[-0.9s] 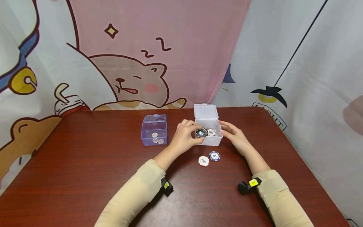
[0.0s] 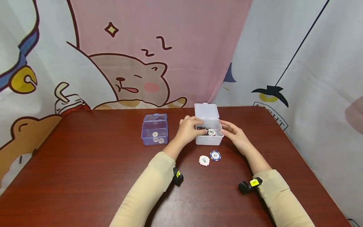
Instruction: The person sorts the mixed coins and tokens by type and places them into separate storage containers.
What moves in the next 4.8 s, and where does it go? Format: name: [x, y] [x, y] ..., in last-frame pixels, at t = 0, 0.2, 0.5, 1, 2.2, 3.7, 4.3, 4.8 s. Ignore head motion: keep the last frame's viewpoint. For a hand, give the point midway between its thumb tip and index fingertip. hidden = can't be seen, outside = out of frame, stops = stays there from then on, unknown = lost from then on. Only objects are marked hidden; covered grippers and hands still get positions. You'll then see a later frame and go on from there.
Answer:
white poker chip with red edge marks: [204, 161] [204, 161] [204, 161] [204, 161] [204, 161] [204, 150] [205, 131] [204, 128]
left hand: [210, 127] [210, 126] [207, 125] [202, 138] [210, 162] [210, 152] [210, 132] [210, 129]

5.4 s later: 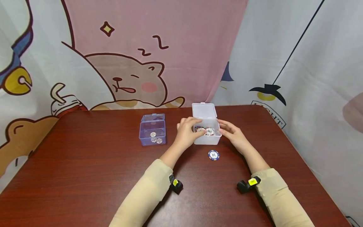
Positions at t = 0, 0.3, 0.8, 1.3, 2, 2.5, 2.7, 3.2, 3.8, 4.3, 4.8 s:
blue and white poker chip: [213, 155] [213, 155] [213, 155] [213, 155] [213, 155] [214, 157] [214, 157] [213, 157] [213, 159] [214, 151] [204, 131]
left hand: [209, 126] [211, 131] [217, 147] [219, 155] [220, 156] [220, 158] [220, 158] [219, 159] [220, 161] [220, 153] [211, 132]

